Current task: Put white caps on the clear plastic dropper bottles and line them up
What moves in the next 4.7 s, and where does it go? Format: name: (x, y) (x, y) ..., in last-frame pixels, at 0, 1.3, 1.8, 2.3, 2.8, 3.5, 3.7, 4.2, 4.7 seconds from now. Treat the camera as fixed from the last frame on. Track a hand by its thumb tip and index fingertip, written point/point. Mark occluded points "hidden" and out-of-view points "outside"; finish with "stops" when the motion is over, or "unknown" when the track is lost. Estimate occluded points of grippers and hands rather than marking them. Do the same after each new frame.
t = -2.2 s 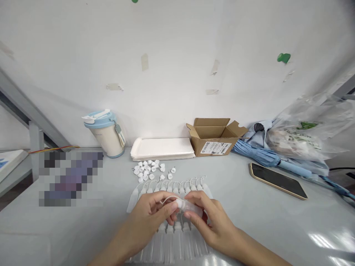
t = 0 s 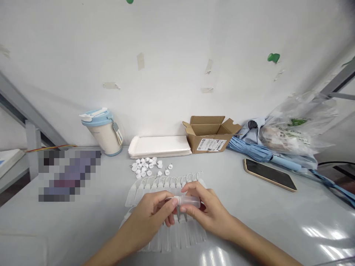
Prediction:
clear plastic dropper bottle: (189, 201) (184, 196) (184, 199) (184, 185) (199, 160) stops
white bottle cap: (177, 200) (173, 201) (174, 204) (178, 185) (194, 159) stops
white bottle cap: hidden hidden hidden hidden (140, 172) (146, 169) (151, 173) (155, 178) (156, 178)
left hand: (179, 198)/(179, 214) (176, 204)/(177, 205) (178, 205)/(175, 217) (162, 187)/(164, 190) (139, 175)/(140, 176) (147, 172)/(148, 168) (152, 175)/(153, 173) (156, 181)/(157, 177) (157, 180)/(158, 177)
right hand: (181, 206)/(181, 194) (187, 192)/(183, 197) (185, 194)/(183, 201) (191, 179)/(186, 184) (203, 163)/(199, 157) (201, 170)/(202, 165) (203, 179)/(206, 178) (205, 187)/(209, 189) (205, 185)/(203, 179)

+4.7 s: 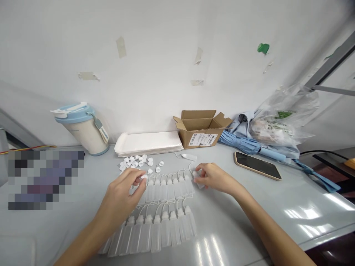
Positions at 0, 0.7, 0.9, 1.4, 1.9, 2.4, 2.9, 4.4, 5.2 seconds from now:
clear plastic dropper bottle: (198, 179) (174, 190) (167, 204) (168, 208) (169, 207) (171, 214) (163, 198) (166, 199) (167, 205)
white bottle cap: (144, 177) (155, 182) (158, 187) (163, 193) (165, 197) (165, 201) (160, 192) (161, 190) (163, 198)
left hand: (145, 179)/(147, 176) (156, 183)/(157, 179) (158, 187)/(161, 183) (161, 192)/(167, 190) (166, 196)/(170, 201) (169, 202)/(170, 213) (162, 192)/(167, 195) (161, 189)/(159, 204) (165, 194)/(168, 214)
right hand: (197, 180)/(195, 174) (177, 193)/(169, 183) (171, 205)/(161, 198) (173, 194)/(167, 188) (173, 188)/(171, 187) (172, 190)/(171, 190) (171, 196)/(169, 190) (177, 191)/(172, 187) (181, 187)/(174, 187)

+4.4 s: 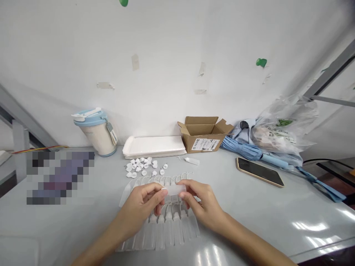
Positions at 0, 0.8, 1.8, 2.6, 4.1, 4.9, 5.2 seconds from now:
clear plastic dropper bottle: (175, 190) (176, 193) (176, 196) (174, 197) (193, 165) (194, 165) (196, 164)
white bottle cap: (165, 190) (167, 198) (167, 200) (166, 201) (187, 164) (188, 163) (190, 162)
left hand: (166, 189)/(163, 203) (170, 194)/(171, 213) (170, 193)/(165, 216) (172, 200)/(167, 216) (130, 174)/(137, 173) stops
right hand: (181, 192)/(176, 188) (184, 187)/(177, 188) (180, 194)/(179, 191) (181, 190)/(182, 203) (195, 165)/(195, 163) stops

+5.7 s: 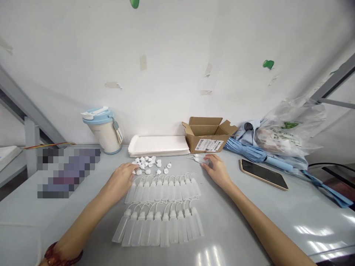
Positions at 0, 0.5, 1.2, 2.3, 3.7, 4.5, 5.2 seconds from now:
clear plastic dropper bottle: (196, 188) (196, 188) (195, 186) (198, 180) (177, 192) (180, 195) (179, 201)
white bottle cap: (139, 172) (139, 172) (141, 169) (149, 173) (170, 190) (172, 191) (172, 197)
left hand: (132, 173)/(140, 170) (132, 167)/(137, 168) (140, 171)/(145, 167) (151, 175)/(152, 172) (171, 191)/(168, 192) (173, 193)/(174, 193) (176, 197)/(174, 204)
right hand: (203, 163)/(203, 161) (199, 174)/(200, 178) (199, 187)/(206, 191) (197, 182)/(206, 187) (180, 194)/(177, 190) (183, 188)/(181, 191) (182, 189)/(179, 190)

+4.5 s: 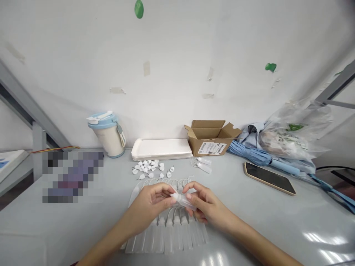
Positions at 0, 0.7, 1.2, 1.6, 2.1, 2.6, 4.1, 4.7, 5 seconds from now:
left hand: (176, 198)/(177, 197) (179, 202)/(177, 209) (181, 208)/(180, 208) (177, 198)/(175, 201) (177, 202)/(176, 198) (177, 195)/(176, 208) (177, 200)/(177, 212) (176, 202)/(178, 205) (177, 199)/(177, 211)
right hand: (186, 192)/(184, 195) (185, 193)/(182, 195) (184, 194)/(181, 197) (183, 201)/(182, 195) (184, 193)/(185, 202) (186, 197)/(183, 195) (188, 194)/(182, 193) (189, 193)/(183, 199) (190, 192)/(183, 196)

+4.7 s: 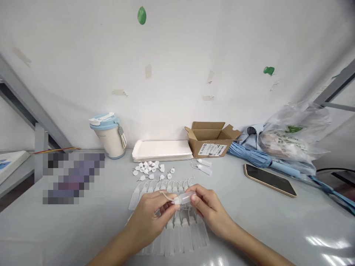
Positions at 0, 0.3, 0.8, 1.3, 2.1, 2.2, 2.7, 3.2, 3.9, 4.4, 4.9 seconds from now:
clear plastic dropper bottle: (185, 198) (186, 196) (185, 200) (185, 202) (186, 197) (189, 187) (204, 167) (205, 168) (208, 170) (206, 169) (206, 168)
white bottle cap: (176, 201) (176, 198) (176, 200) (176, 205) (178, 198) (180, 188) (198, 166) (199, 167) stops
left hand: (177, 204)/(180, 206) (179, 200)/(179, 212) (179, 200)/(168, 222) (178, 208)/(178, 215) (175, 198)/(175, 210) (166, 189)/(166, 201) (142, 175)/(147, 177) (142, 175)/(147, 177) (142, 176)/(146, 177) (143, 176)/(147, 177) (143, 174)/(146, 172)
right hand: (190, 194)/(184, 201) (191, 193)/(184, 197) (190, 196)/(192, 212) (190, 194)/(195, 213) (191, 193)/(192, 206) (198, 184)/(194, 189) (206, 168)/(204, 165) (207, 170)/(206, 167) (208, 171)/(205, 170) (207, 170)/(202, 168) (207, 168)/(202, 166)

